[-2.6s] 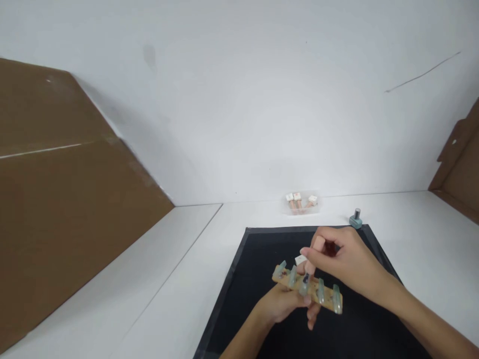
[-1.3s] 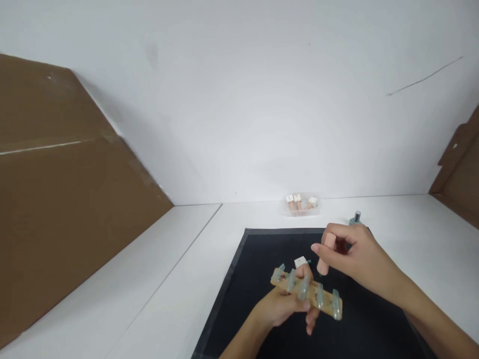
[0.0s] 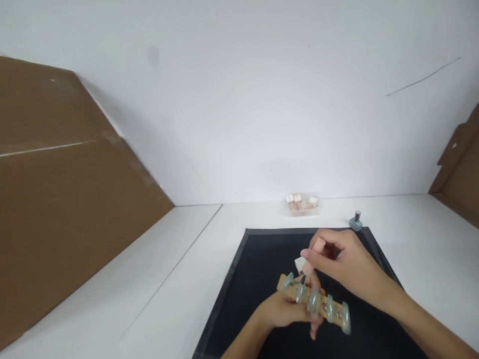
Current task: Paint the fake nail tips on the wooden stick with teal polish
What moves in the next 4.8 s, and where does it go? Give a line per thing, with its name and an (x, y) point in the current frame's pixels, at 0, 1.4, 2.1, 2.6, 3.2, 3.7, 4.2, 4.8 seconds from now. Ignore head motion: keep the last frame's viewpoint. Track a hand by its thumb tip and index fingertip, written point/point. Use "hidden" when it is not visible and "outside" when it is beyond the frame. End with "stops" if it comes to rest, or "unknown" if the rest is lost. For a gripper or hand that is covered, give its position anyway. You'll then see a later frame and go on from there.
polish brush with pink cap: (313, 258) (314, 253) (313, 255) (313, 252) (313, 254) (305, 265) (312, 258) (306, 268)
left hand: (319, 320)/(313, 300) (321, 327)/(316, 301) (322, 328)/(317, 301) (322, 329)/(316, 302) (321, 328)/(316, 301) (325, 318)/(315, 327) (321, 326)/(316, 304) (324, 317)/(314, 328)
right hand: (301, 248)/(319, 266) (299, 245)/(309, 262) (300, 246)/(309, 262) (300, 244)/(308, 262) (299, 246)/(307, 262) (295, 264)/(297, 271) (302, 258)/(307, 267) (297, 273)/(299, 280)

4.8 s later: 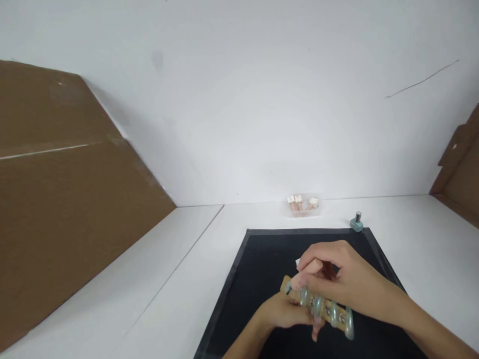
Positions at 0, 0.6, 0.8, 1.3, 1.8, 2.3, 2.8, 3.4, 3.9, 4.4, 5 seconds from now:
polish brush with pink cap: (306, 274) (313, 267) (315, 264) (312, 267) (314, 274) (314, 274) (316, 262) (314, 266) (315, 265) (314, 265) (312, 273)
left hand: (324, 322)/(314, 332) (321, 334)/(317, 305) (320, 332)/(314, 306) (322, 328)/(317, 315) (319, 318)/(314, 321) (319, 320)/(314, 320) (313, 324)/(310, 300) (315, 320)/(313, 310) (316, 319)/(313, 311) (318, 315)/(315, 309) (321, 313)/(316, 317)
right hand: (298, 280)/(300, 286) (311, 264)/(314, 275) (313, 261)/(315, 272) (310, 264)/(309, 274) (308, 275)/(314, 284) (306, 277)/(310, 283) (310, 263)/(308, 270) (311, 265)/(310, 277) (311, 266)/(311, 277) (309, 265)/(309, 275) (310, 272)/(312, 284)

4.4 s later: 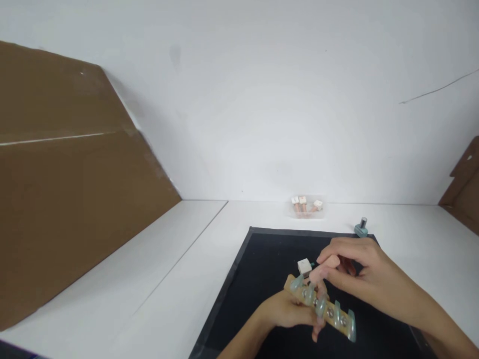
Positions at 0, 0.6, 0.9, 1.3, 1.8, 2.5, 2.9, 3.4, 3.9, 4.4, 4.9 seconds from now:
right hand: (318, 269)/(318, 279) (319, 276)/(321, 290) (321, 266)/(321, 278) (321, 267)/(323, 279) (323, 266)/(323, 279) (323, 263)/(324, 277) (325, 267)/(326, 282) (324, 265)/(324, 278) (324, 266)/(325, 280) stops

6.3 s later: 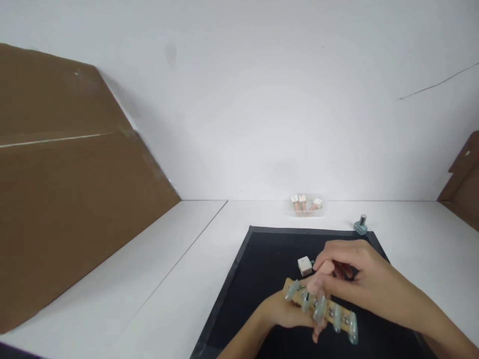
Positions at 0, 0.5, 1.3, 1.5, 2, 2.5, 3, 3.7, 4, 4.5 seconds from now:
wooden stick with fake nail tips: (320, 308) (320, 308) (312, 288) (317, 289) (327, 292) (326, 295) (327, 294) (324, 296) (327, 297) (325, 301)
polish brush with pink cap: (320, 277) (322, 272) (335, 261) (335, 267) (332, 277) (332, 281) (329, 276) (331, 262) (329, 272) (328, 269)
left hand: (330, 331)/(319, 327) (326, 332)/(319, 319) (322, 301)/(310, 286) (328, 299)/(316, 287) (339, 306)/(325, 289) (336, 310)/(325, 294) (338, 309)/(327, 293) (334, 313)/(322, 296) (337, 314)/(324, 297) (338, 322)/(322, 300)
right hand: (316, 273)/(320, 286) (316, 271)/(320, 283) (329, 259)/(322, 262) (327, 262)/(327, 273) (322, 273)/(328, 285) (322, 275)/(330, 289) (321, 271)/(330, 286) (321, 254)/(328, 271) (319, 266)/(328, 280) (319, 262)/(328, 278)

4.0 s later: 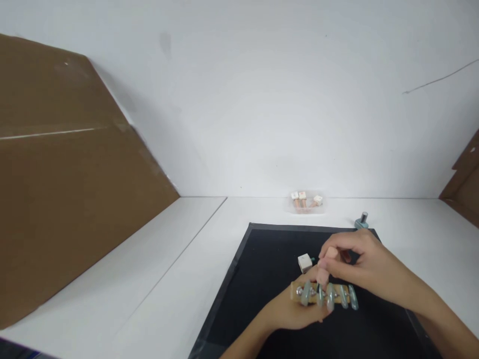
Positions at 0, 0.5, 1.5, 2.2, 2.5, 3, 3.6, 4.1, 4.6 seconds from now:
wooden stick with fake nail tips: (325, 294) (323, 299) (321, 302) (321, 298) (320, 297) (315, 296) (317, 298) (316, 300) (317, 306)
polish brush with pink cap: (327, 267) (326, 263) (327, 263) (321, 272) (317, 281) (318, 268) (318, 274) (322, 270) (318, 275)
left hand: (336, 314)/(322, 295) (337, 322)/(319, 298) (334, 328)/(319, 301) (337, 323)/(329, 301) (337, 321)/(328, 297) (331, 314)/(319, 313) (334, 316)/(320, 316) (329, 317)/(320, 309) (330, 327)/(319, 309)
right hand: (315, 260)/(326, 276) (315, 256)/(326, 274) (313, 253)/(323, 273) (307, 264)/(318, 282) (305, 271)/(319, 292) (304, 263)/(313, 283) (305, 266)/(317, 285) (307, 262)/(318, 282) (308, 261)/(317, 279)

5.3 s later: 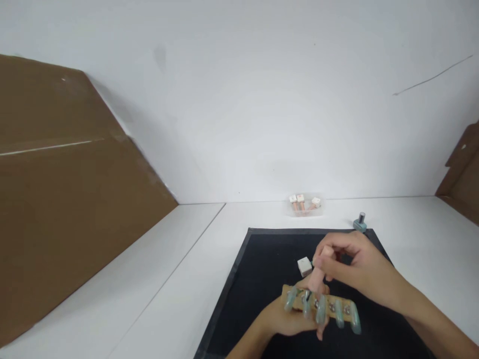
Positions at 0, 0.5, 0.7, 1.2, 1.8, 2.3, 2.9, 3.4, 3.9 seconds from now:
wooden stick with fake nail tips: (320, 306) (318, 308) (317, 313) (317, 316) (314, 314) (314, 308) (314, 309) (313, 309) (309, 307)
polish brush with pink cap: (320, 269) (318, 276) (318, 261) (322, 255) (316, 266) (311, 273) (311, 272) (314, 268) (324, 253)
left hand: (332, 326)/(318, 308) (328, 333)/(321, 311) (322, 343)/(313, 305) (317, 341)/(313, 309) (312, 335)/(312, 309) (312, 326)/(320, 319) (313, 331)/(322, 313) (310, 331)/(314, 310) (311, 328)/(308, 305)
right hand: (308, 258)/(319, 277) (305, 264)/(317, 280) (306, 252)/(318, 274) (310, 243)/(321, 266) (304, 256)/(318, 275) (298, 263)/(308, 280) (298, 262)/(312, 281) (302, 255)/(314, 278) (314, 239)/(326, 266)

